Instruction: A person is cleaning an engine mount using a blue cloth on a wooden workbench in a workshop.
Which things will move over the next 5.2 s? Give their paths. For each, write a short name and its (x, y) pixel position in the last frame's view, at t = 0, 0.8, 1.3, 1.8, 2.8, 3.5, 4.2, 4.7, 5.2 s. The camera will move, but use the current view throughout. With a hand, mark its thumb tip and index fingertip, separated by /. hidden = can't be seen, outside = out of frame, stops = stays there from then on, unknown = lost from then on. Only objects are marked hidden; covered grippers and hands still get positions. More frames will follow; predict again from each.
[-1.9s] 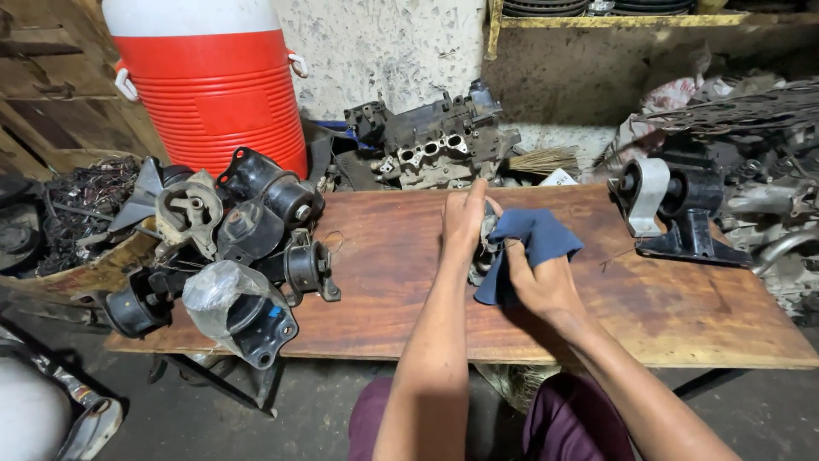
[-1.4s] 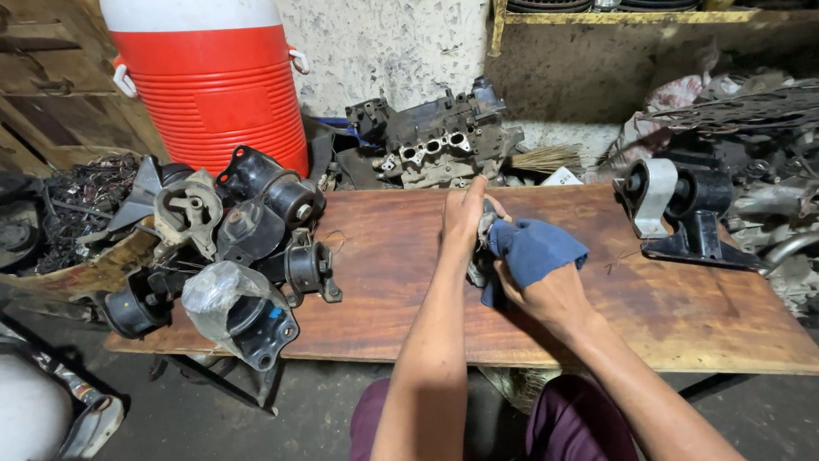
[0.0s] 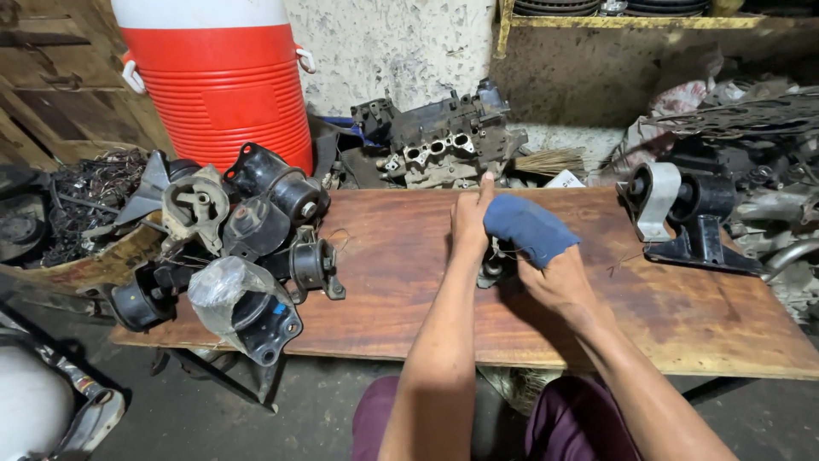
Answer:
black metal engine mount: (495, 256) (491, 255) (494, 252) (487, 253) (489, 253) (486, 245) (480, 249) stops
blue cloth: (530, 228) (525, 228) (521, 216) (507, 221) (508, 214) (527, 210) (523, 238) (516, 261) (512, 259)
right hand: (497, 241)/(491, 230) (496, 241)/(489, 229) (506, 216)/(498, 214) (503, 238)/(501, 235) (495, 236)/(494, 227) (519, 223)/(510, 207) (498, 249)/(493, 236) (505, 256)/(499, 258) (507, 282)/(502, 278)

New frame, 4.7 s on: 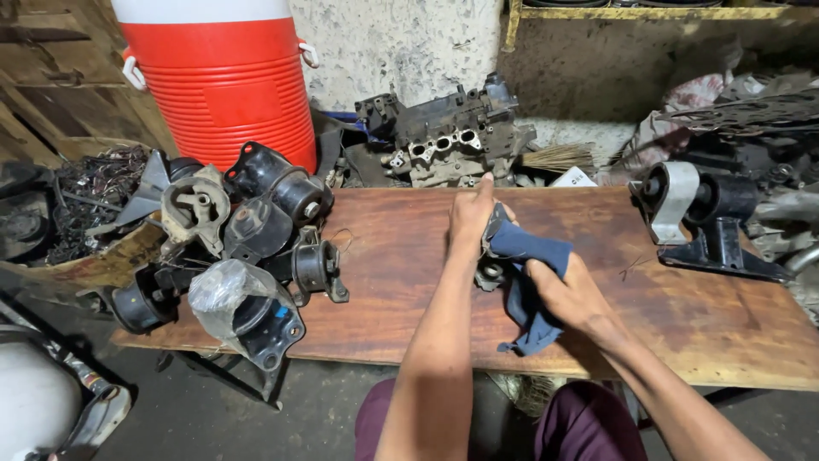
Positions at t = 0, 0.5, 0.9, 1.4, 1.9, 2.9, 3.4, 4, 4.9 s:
black metal engine mount: (493, 251) (487, 249) (489, 247) (484, 249) (486, 250) (494, 246) (495, 229) (497, 226) (491, 238)
blue cloth: (529, 266) (524, 263) (534, 259) (522, 259) (522, 265) (546, 263) (535, 263) (531, 267) (538, 255)
left hand: (501, 177)/(510, 209) (493, 180)/(504, 210) (487, 178)/(500, 212) (491, 176)/(502, 208) (488, 180)/(498, 209) (474, 182)/(487, 207) (470, 179)/(486, 202) (467, 176)/(481, 201) (459, 172)/(492, 211)
right hand: (517, 261)/(511, 262) (519, 287)/(514, 283) (532, 257)/(513, 235) (506, 274)/(508, 261) (509, 278)/(511, 264) (508, 263)/(524, 253) (484, 263)/(498, 264) (477, 280)/(498, 276) (504, 245)/(504, 220)

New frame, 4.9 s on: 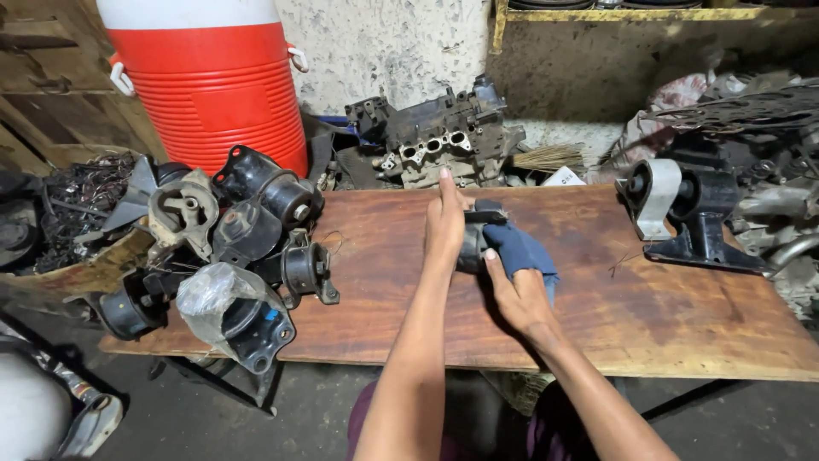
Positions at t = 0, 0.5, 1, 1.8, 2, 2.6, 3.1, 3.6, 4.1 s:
black metal engine mount: (476, 237) (479, 233) (481, 235) (483, 234) (463, 237) (449, 244) (458, 244) (465, 250) (476, 258)
blue cloth: (522, 252) (516, 241) (518, 241) (519, 252) (527, 259) (485, 245) (487, 229) (486, 232) (496, 225)
left hand: (444, 172)/(477, 210) (498, 200)/(462, 219) (500, 197)/(466, 217) (501, 190)/(486, 176) (467, 186)/(461, 184) (433, 188)/(448, 207) (444, 182)/(457, 200) (456, 178)/(466, 199) (472, 180)/(478, 195)
right hand: (488, 243)/(489, 219) (462, 243)/(479, 265) (471, 240)/(489, 278) (539, 228)/(525, 239) (561, 227)/(552, 234) (461, 287)/(470, 285) (469, 271)/(478, 265) (471, 280)/(480, 273) (473, 277)/(481, 265)

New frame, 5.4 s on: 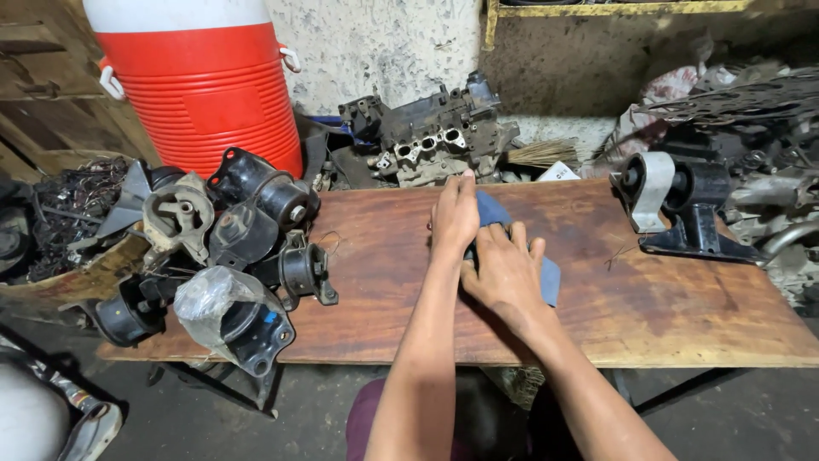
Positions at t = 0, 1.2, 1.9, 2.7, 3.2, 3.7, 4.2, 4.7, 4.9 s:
blue cloth: (494, 215) (489, 222) (492, 236) (490, 227) (492, 216) (491, 233) (510, 254) (503, 250) (499, 248)
left hand: (471, 172)/(475, 184) (464, 167)/(466, 178) (462, 172)/(472, 192) (464, 170)/(468, 180) (471, 170)/(462, 174) (468, 172)/(475, 194) (458, 177)/(472, 195) stops
right hand: (470, 267)/(480, 252) (471, 270)/(481, 262) (470, 286)/(484, 283) (472, 271)/(482, 268) (470, 266)/(479, 253) (474, 286)/(483, 273) (483, 288)/(498, 287) (472, 281)/(489, 283) (472, 278)/(490, 281)

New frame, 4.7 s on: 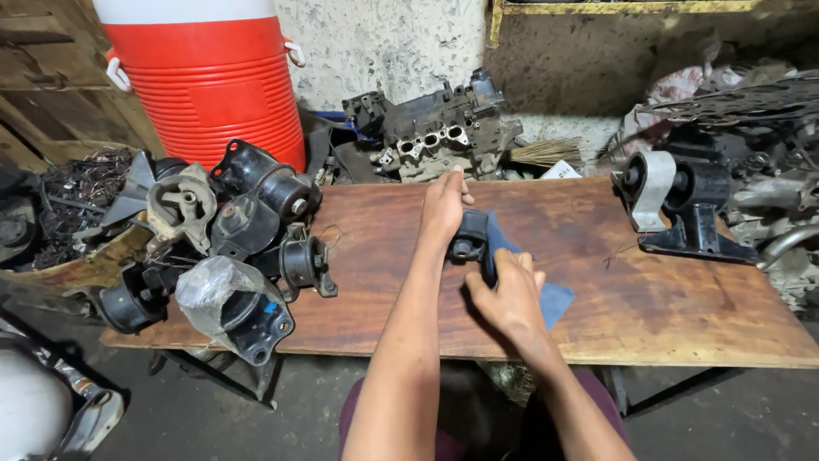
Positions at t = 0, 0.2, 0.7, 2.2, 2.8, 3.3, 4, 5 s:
black metal engine mount: (467, 236) (466, 235) (456, 235) (467, 253) (465, 259) (465, 261) (474, 260) (464, 247)
blue cloth: (504, 247) (501, 245) (496, 248) (498, 239) (506, 270) (493, 243) (538, 277) (525, 285)
left hand: (459, 170)/(468, 194) (456, 171)/(468, 193) (436, 176)/(454, 193) (473, 216)/(475, 215) (493, 206)/(475, 227) (471, 228)/(477, 218) (492, 208)/(477, 220) (455, 206)/(455, 231)
right hand: (472, 278)/(490, 280) (472, 275)/(491, 278) (475, 269)/(492, 279) (480, 273)/(485, 264) (480, 313)/(508, 307) (450, 287)/(485, 281) (548, 262)/(535, 274) (527, 274)/(525, 304)

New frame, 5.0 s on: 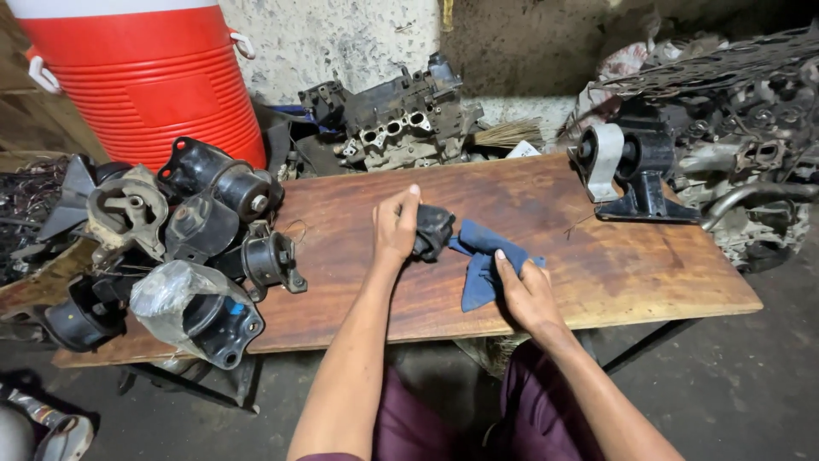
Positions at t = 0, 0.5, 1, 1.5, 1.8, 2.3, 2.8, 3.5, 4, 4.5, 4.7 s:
black metal engine mount: (429, 230) (409, 196) (444, 200) (439, 242) (438, 240) (436, 245) stops
blue cloth: (490, 262) (489, 261) (489, 264) (496, 255) (521, 235) (466, 233) (468, 242) (455, 226) (465, 232) (451, 228) (443, 233)
left hand: (416, 191)/(419, 215) (383, 134)/(392, 171) (468, 139)/(429, 179) (451, 191)/(439, 208) (454, 191)/(453, 203) (446, 197)/(446, 205) (445, 189)/(448, 205) stops
right hand: (491, 252)/(492, 281) (497, 240)/(485, 254) (504, 243)/(487, 253) (515, 238)/(513, 232) (530, 208)/(522, 217) (479, 238)/(464, 231) (453, 223)/(443, 209) (471, 238)/(455, 230) (457, 236)/(445, 223) (469, 227)/(453, 223) (462, 227)/(449, 225)

